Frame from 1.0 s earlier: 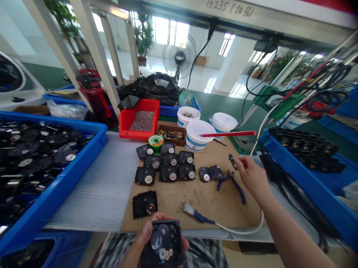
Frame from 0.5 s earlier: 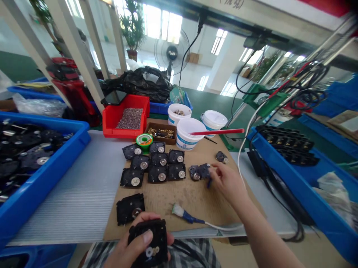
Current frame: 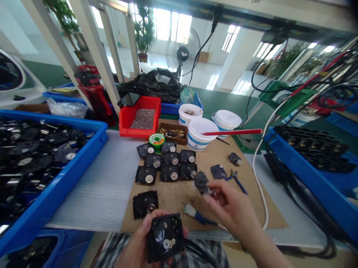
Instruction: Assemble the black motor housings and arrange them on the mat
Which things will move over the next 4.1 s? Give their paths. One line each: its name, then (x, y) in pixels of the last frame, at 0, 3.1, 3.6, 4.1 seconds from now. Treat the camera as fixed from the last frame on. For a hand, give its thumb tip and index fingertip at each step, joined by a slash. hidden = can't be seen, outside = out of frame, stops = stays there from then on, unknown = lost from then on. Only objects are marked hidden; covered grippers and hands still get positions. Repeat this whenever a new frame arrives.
black motor housing: (166, 237) (176, 241) (168, 233) (162, 227)
corded soldering tool: (197, 214) hidden (196, 211) (192, 241)
right hand: (203, 197)/(204, 192) (187, 229)/(178, 211) (195, 215)/(187, 206) (188, 245)/(183, 222)

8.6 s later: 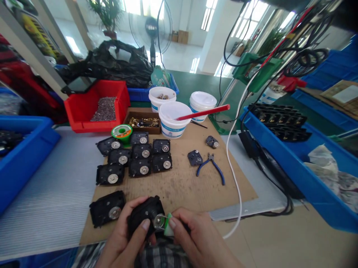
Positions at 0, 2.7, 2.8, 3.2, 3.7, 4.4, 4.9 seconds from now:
black motor housing: (147, 217) hidden (159, 197) (172, 203) (171, 197) stops
corded soldering tool: (173, 226) (242, 166) stops
black motor housing: (162, 163) (158, 167) (165, 177) (191, 193) stops
black motor housing: (161, 147) (154, 151) (164, 160) (201, 183) (208, 185) (211, 188) (211, 188)
black motor housing: (142, 152) (142, 152) (142, 152) (142, 152) (142, 152) (139, 152) (153, 159)
black motor housing: (140, 138) (140, 138) (140, 138) (140, 138) (140, 138) (137, 141) (145, 145)
black motor housing: (107, 208) (107, 208) (107, 208) (107, 208) (114, 209) (128, 210) (128, 210)
right hand: (170, 219)/(171, 238) (157, 170)/(153, 141) (163, 173)/(162, 150) (197, 184)/(201, 171) (181, 217)/(168, 183) (139, 158)/(137, 137) (142, 145)/(142, 136)

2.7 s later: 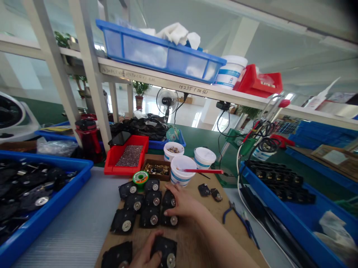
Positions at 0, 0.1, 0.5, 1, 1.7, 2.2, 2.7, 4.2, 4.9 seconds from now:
black motor housing: hidden (167, 256) (181, 264) (179, 258) (179, 261) (179, 261) (179, 261) (181, 252) (182, 256)
black motor housing: (169, 217) (174, 229) (199, 257) (198, 259) (199, 257) (199, 257) (199, 257) (205, 252) (205, 253)
black motor housing: (169, 199) (176, 209) (210, 242) (216, 243) stops
black motor housing: (150, 217) (150, 217) (150, 217) (150, 217) (150, 217) (156, 216) (178, 215) stops
black motor housing: (153, 199) (153, 199) (153, 199) (153, 199) (153, 197) (162, 206) (188, 214) (192, 212) (192, 212)
black motor housing: (152, 185) (152, 185) (152, 185) (152, 185) (153, 186) (157, 190) (196, 203) (208, 213) (208, 213)
black motor housing: (117, 257) (117, 257) (117, 257) (122, 263) (132, 267) stops
right hand: (167, 219)/(167, 188) (173, 225)/(172, 198) (205, 244)/(209, 229) outside/(177, 238) (155, 204)/(156, 184) (157, 191)/(157, 182) (192, 203)/(195, 198) outside/(201, 234) (231, 257)/(220, 222)

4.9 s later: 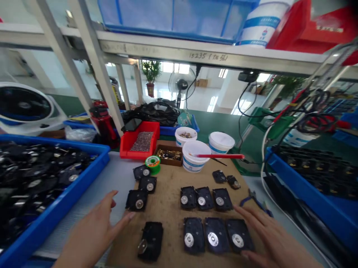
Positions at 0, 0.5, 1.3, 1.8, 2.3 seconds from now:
black motor housing: (136, 200) (128, 224) (163, 233) stops
black motor housing: (148, 184) (148, 184) (148, 184) (161, 195) (164, 199)
black motor housing: (142, 172) (142, 172) (142, 172) (134, 181) (134, 184)
left hand: (131, 208)/(118, 193) (126, 233)/(132, 204) (131, 194)/(133, 177) (126, 186)/(134, 182) (134, 186)/(134, 175)
right hand: (245, 243)/(234, 208) (205, 266)/(204, 226) (159, 215)/(156, 190) (161, 210)/(157, 189) (167, 215)/(161, 186)

